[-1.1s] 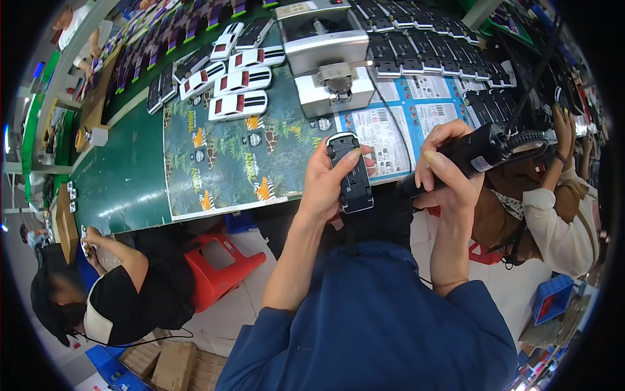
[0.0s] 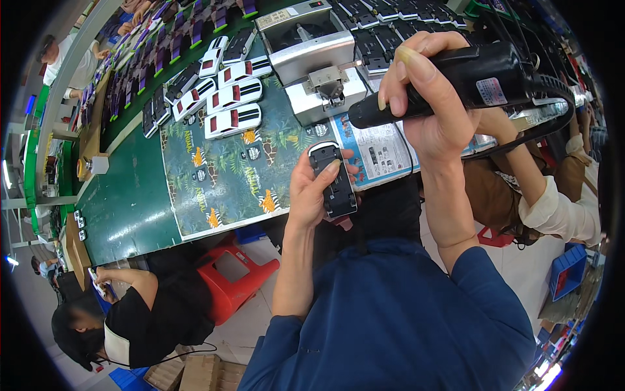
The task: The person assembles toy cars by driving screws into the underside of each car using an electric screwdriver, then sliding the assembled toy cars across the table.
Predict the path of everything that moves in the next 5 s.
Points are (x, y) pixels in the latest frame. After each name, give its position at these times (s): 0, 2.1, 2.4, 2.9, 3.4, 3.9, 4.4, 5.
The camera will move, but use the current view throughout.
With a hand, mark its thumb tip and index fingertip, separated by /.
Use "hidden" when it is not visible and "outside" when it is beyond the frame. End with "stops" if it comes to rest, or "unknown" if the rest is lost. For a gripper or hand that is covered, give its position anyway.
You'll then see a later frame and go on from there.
black electric screwdriver: (449, 86) (369, 104) (377, 105) (426, 88) (338, 35) (378, 137) (376, 145) (371, 156)
white toy car with black underside: (333, 180) (302, 185) (305, 185) (286, 206) (258, 202) (229, 205) (237, 195) (254, 175)
left hand: (336, 163)/(332, 146) (340, 153)/(337, 144) (341, 153)/(339, 146) (300, 146)/(306, 137) (304, 162)/(289, 137) (303, 165)/(275, 131) (302, 163)/(277, 131) (303, 161)/(287, 136)
right hand: (412, 65)/(412, 46) (304, 131)/(321, 123) (308, 128)/(324, 123) (380, 68)/(387, 63) (278, 52)/(294, 52) (336, 138)/(345, 135) (323, 156)/(333, 143) (303, 178)/(324, 166)

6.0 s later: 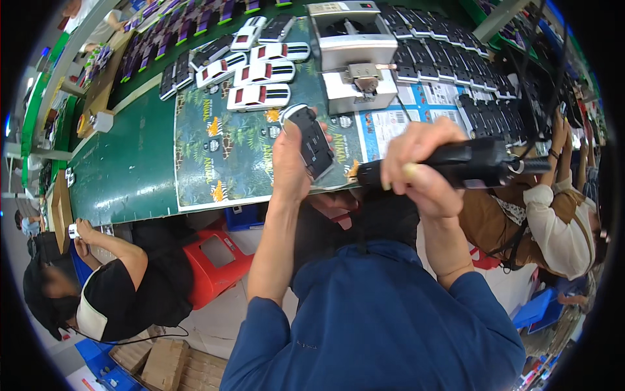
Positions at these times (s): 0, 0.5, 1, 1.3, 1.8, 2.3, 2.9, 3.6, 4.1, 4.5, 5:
black electric screwdriver: (444, 166) (461, 155) (508, 201) (530, 221) (526, 189) (434, 62) (412, 35) (435, 98) (418, 101) (425, 111) (470, 88)
white toy car with black underside: (310, 142) (155, 163) (77, 191) (77, 191) (77, 191) (77, 191) (77, 191) hidden hidden hidden hidden
white toy car with black underside: (475, 117) (475, 117) (475, 117) (472, 124) (402, 165) (349, 163) (355, 164) (356, 165) (354, 165) (358, 165) (345, 155)
left hand: (292, 123)/(313, 113) (200, 180)/(168, 139) (431, 146)/(428, 128) (472, 119)/(450, 95) (382, 159)/(377, 144) (342, 142)/(346, 141) (353, 147)/(353, 142) (356, 148)/(356, 140) (366, 158)/(359, 145) (366, 156)/(360, 143) (330, 144)/(329, 126)
right hand: (407, 172)/(415, 155) (456, 148)/(455, 142) (481, 210)/(489, 196) (512, 230)/(518, 217) (519, 193)/(521, 178) (384, 44)/(392, 53) (359, 31)/(369, 37) (384, 89)/(390, 89) (351, 111)/(372, 107) (358, 115)/(379, 113) (427, 59)/(434, 63)

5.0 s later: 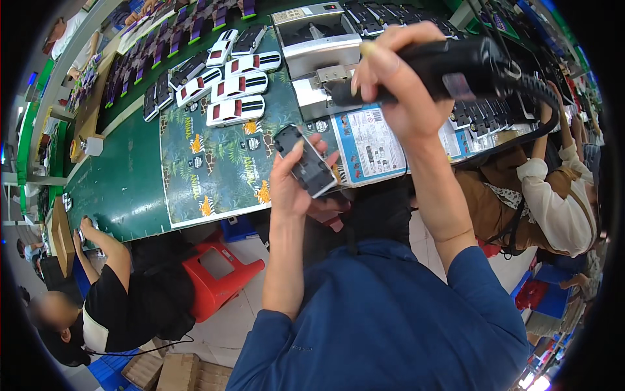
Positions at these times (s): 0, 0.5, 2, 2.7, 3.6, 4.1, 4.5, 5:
black electric screwdriver: (425, 75) (354, 30) (385, 161) (446, 151) (510, 192) (521, 171) (424, 61) (368, 39)
white toy car with black underside: (307, 162) (304, 162) (300, 157) (287, 142) (131, 147) stops
white toy car with black underside: (459, 114) (459, 114) (459, 114) (459, 114) (459, 114) (465, 123) (325, 157) (305, 159)
left hand: (304, 150)/(302, 132) (313, 164)/(303, 135) (307, 151)/(300, 132) (329, 172)/(304, 120) (425, 118)/(404, 96) (414, 125)/(396, 111) (309, 141)/(314, 140) (324, 146)/(325, 140)
right hand: (371, 54)/(383, 56) (301, 38)/(318, 44) (322, 180)/(340, 167) (444, 147)/(444, 127) (503, 203)/(511, 183) (523, 174)/(525, 157) (367, 43)/(382, 41) (317, 41)/(329, 42)

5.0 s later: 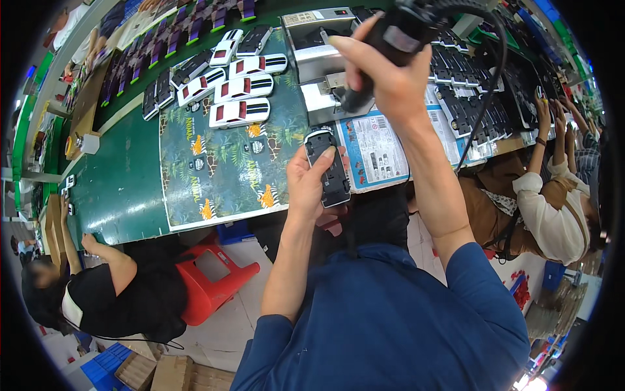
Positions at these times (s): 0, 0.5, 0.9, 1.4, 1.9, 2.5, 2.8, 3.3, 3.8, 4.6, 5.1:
black electric screwdriver: (389, 49) (410, 103) (393, 111) (402, 127) (441, 70) (421, 68) (402, 58) (430, 130) (415, 152) (411, 157) (429, 174)
white toy car with black underside: (328, 168) (337, 171) (328, 171) (332, 174) (324, 169) (318, 162) (320, 164) (318, 165) (316, 163) (318, 163) (327, 166)
left hand: (330, 151)/(331, 145) (336, 152)/(336, 145) (342, 158)/(339, 148) (347, 158)/(345, 148) (325, 166)/(312, 138) (324, 164)/(307, 135) (326, 162)/(313, 134) (322, 155)/(307, 132) (316, 153)/(307, 129) (309, 145)/(313, 134) (277, 139)/(321, 133)
right hand: (338, 46)/(349, 48) (361, 97)/(368, 95) (329, 135)/(345, 126) (359, 128)/(374, 124) (398, 53)/(407, 45) (374, 56)/(381, 54) (348, 46)/(359, 51) (399, 126)/(400, 122) (359, 162)/(366, 156) (350, 176)/(370, 166) (387, 192)/(396, 177)

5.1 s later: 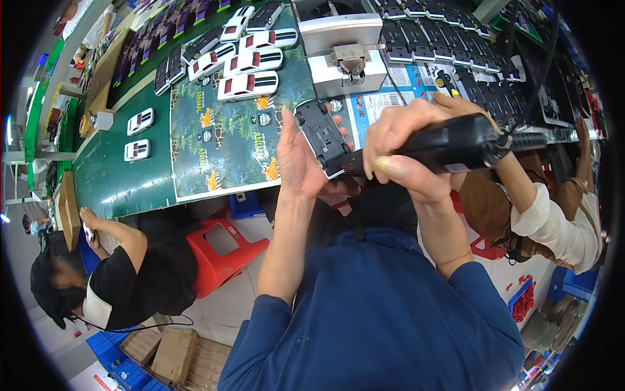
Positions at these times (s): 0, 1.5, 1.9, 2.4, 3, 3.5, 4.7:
black electric screwdriver: (430, 149) (504, 194) (533, 213) (527, 147) (387, 18) (415, 59) (415, 72)
white toy car with black underside: (471, 89) (471, 89) (481, 101) (392, 128) (321, 129) (325, 136) (330, 138)
left hand: (282, 113)/(327, 108) (420, 129)/(416, 110) (454, 102)/(428, 71) (351, 112)/(353, 110) (330, 120)/(332, 113) (339, 123)/(339, 113) (333, 124)/(333, 115)
right hand: (382, 166)/(393, 150) (463, 206)/(475, 186) (503, 234)/(509, 208) (519, 140)/(519, 123) (323, 19)/(340, 19) (366, 42)/(370, 46) (360, 64)/(371, 62)

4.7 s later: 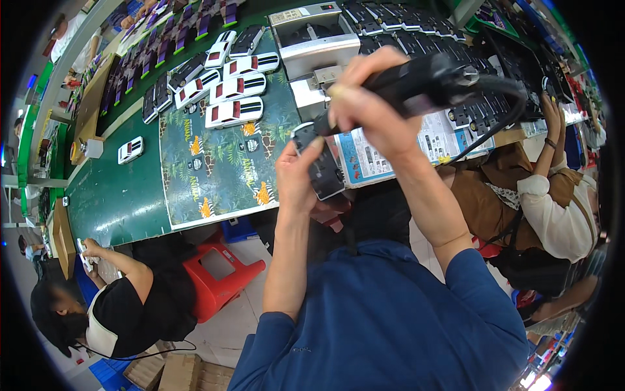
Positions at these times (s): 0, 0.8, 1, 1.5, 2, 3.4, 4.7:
black electric screwdriver: (395, 93) (395, 80) (410, 133) (391, 152) (386, 155) (429, 176) (445, 77)
white toy car with black underside: (319, 162) (303, 160) (297, 159) (297, 159) (294, 159) (108, 182) hidden
white toy car with black underside: (457, 114) (457, 114) (457, 114) (457, 114) (457, 114) (457, 114) (322, 165)
left hand: (320, 145)/(320, 135) (312, 156)/(296, 127) (311, 155)/(290, 123) (300, 142)/(292, 125) (286, 135)/(295, 122) (262, 178)/(243, 158) (320, 143)/(320, 142)
right hand: (344, 90)/(354, 87) (349, 70)/(356, 76) (378, 127)/(381, 120) (332, 163)/(344, 151) (320, 174)/(340, 163) (413, 181)/(419, 161) (405, 56)/(412, 48)

